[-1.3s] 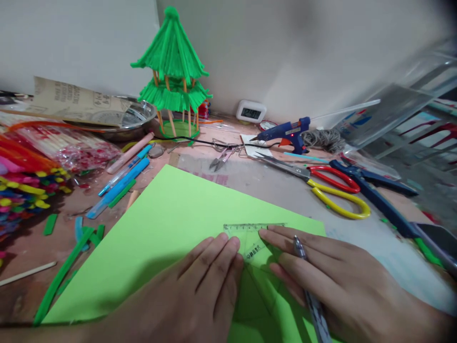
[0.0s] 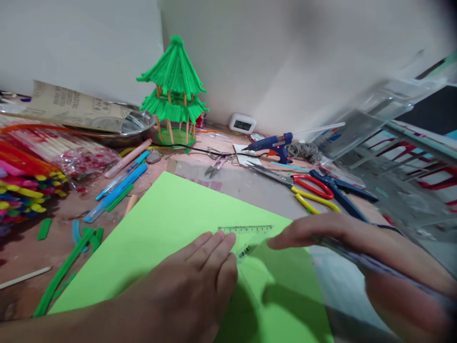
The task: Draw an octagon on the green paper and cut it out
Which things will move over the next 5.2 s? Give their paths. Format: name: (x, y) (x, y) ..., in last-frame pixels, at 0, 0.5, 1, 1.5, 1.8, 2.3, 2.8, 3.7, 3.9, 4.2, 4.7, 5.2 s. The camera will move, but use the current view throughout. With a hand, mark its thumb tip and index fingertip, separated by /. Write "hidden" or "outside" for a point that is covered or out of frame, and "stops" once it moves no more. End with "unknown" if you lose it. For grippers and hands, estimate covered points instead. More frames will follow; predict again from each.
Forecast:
green paper sheet: (200, 257) (200, 257) (200, 257) (200, 257) (200, 257) (200, 257) (200, 257) (200, 257) (200, 257) (200, 257) (211, 269) (226, 259)
clear triangular ruler: (240, 241) (240, 242) (239, 247) (239, 247) (239, 247) (239, 245) (238, 244) (237, 243) (242, 280) (241, 283) (237, 286) (237, 286)
purple pen: (382, 269) (285, 204) (280, 209) (280, 211) (283, 217) (292, 214) (297, 208) (289, 182) (290, 180) (392, 200) (291, 235) (286, 240)
left hand: (221, 283)/(235, 256) (215, 282)/(233, 258) (220, 278)/(231, 255) (227, 279)/(232, 257) (227, 277)/(233, 258) (224, 278)/(235, 257) (221, 277)/(232, 258) (222, 280)/(232, 262) (230, 320)/(230, 299) (222, 289)/(209, 280) (172, 201)/(182, 172) (184, 189)/(221, 169)
right hand: (395, 310)/(287, 237) (227, 203)/(241, 204) (217, 229)/(239, 221) (214, 232)/(236, 224) (218, 224)/(237, 227) (231, 214)/(249, 223) (241, 214)/(257, 220) (243, 192)/(262, 197) (243, 181)/(255, 192) (274, 178)/(252, 194) (251, 208)/(256, 206) (245, 219)/(262, 210)

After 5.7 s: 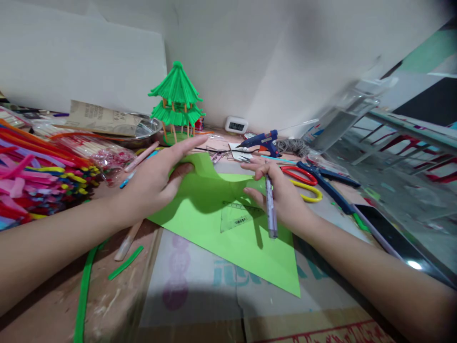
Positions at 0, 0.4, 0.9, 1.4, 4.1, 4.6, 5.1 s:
green paper sheet: (225, 214) (226, 216) (234, 245) (224, 253) (208, 225) stops
clear triangular ruler: (236, 214) (236, 214) (236, 245) (231, 255) (233, 235) stops
purple pen: (271, 206) (266, 200) (307, 239) (278, 222) hidden hidden (280, 252)
left hand: (188, 165)/(207, 138) (187, 158)/(192, 123) (221, 279)/(235, 262) (211, 274)/(227, 250) (221, 267)/(234, 256) (222, 257)/(232, 248) (221, 258)/(233, 245)
right hand: (244, 188)/(258, 181) (252, 186)/(260, 180) (267, 221)/(279, 215) (247, 209)/(259, 200) unknown

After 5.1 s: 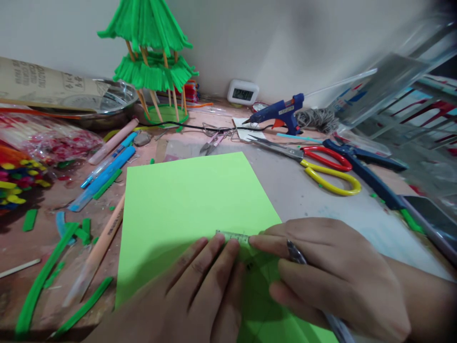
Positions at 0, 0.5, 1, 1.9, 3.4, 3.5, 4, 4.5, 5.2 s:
clear triangular ruler: (243, 247) (241, 248) (241, 246) (241, 245) (241, 247) (241, 246) (241, 246) (245, 250) (243, 256)
purple pen: (321, 295) (318, 302) (316, 299) hidden hidden hidden (317, 288) (315, 262) (312, 226)
left hand: (226, 296)/(242, 267) (218, 293)/(234, 266) (220, 291)/(237, 264) (218, 292)/(234, 264) (219, 291)/(236, 263) (217, 290)/(237, 263) (217, 290)/(235, 264) (212, 287)/(237, 260) (215, 297)/(238, 262)
right hand: (265, 290)/(293, 292) (262, 303)/(274, 286) (258, 298)/(273, 281) unknown

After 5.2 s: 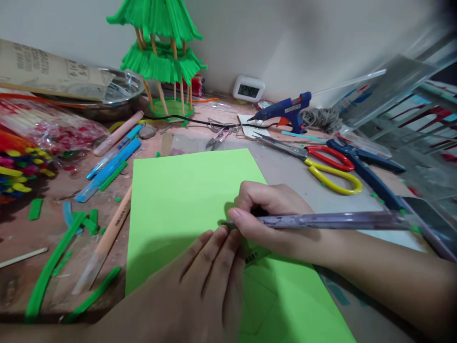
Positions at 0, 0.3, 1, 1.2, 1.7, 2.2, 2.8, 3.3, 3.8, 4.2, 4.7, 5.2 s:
green paper sheet: (218, 240) (218, 240) (218, 240) (218, 240) (218, 240) (218, 240) (218, 240) (229, 263) (218, 258) (222, 256) (213, 251) (213, 251)
clear triangular ruler: (248, 250) (248, 249) (249, 251) (248, 249) (249, 247) (248, 246) (259, 282) (238, 284) (238, 284) (238, 284) (249, 265) (256, 245)
purple pen: (321, 221) (321, 221) (334, 233) (333, 225) (342, 219) (343, 214) (323, 168) (318, 161) (364, 171) (340, 183) (322, 180) (326, 179)
left hand: (223, 288)/(244, 256) (221, 290)/(244, 256) (221, 285)/(246, 255) (223, 283)/(246, 255) (227, 286)/(245, 255) (216, 287)/(240, 260) (237, 308)/(239, 291) (181, 178)/(181, 154) (199, 162)/(198, 146) (248, 163)/(260, 146) (219, 285)/(254, 269) (223, 290)/(251, 257)
right hand: (223, 214)/(246, 224) (221, 213)/(243, 223) (228, 215)/(250, 226) (233, 212)/(257, 224) (242, 212)/(267, 223) (246, 213)/(275, 222) (249, 163)/(264, 181) (261, 155)/(265, 176) (285, 157)/(276, 176) (275, 171)/(259, 188) (263, 164)/(254, 185) (262, 163)/(257, 187)

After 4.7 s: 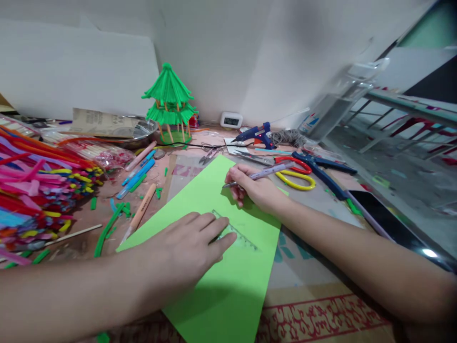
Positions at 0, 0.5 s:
clear triangular ruler: (227, 235) (230, 220)

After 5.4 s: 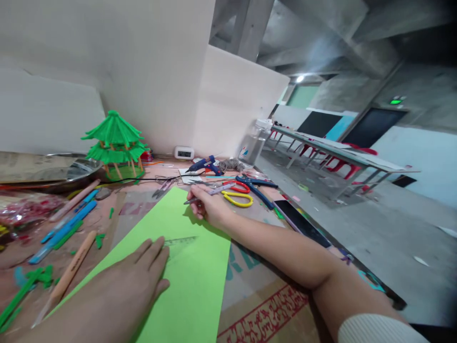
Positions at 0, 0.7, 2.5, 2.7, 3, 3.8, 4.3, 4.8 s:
clear triangular ruler: (176, 248) (185, 248) (185, 244) (177, 247) (177, 247) (187, 246) stops
purple pen: (206, 194) (211, 193) (211, 194) (211, 194) (211, 194) (209, 196) (209, 195) (202, 208)
left hand: (149, 276)/(172, 251) (165, 281)/(182, 256) (173, 272)/(187, 260) (132, 200)/(132, 188) (120, 194)/(115, 185) (183, 273)/(187, 253) (175, 276)/(190, 257) (177, 279)/(189, 266)
right hand: (189, 183)/(190, 198) (185, 188)/(188, 202) (183, 191)/(185, 206) (183, 190)/(186, 207) (182, 190)/(185, 206) (182, 191)/(186, 206) (182, 193)/(184, 207) (174, 210)/(171, 223)

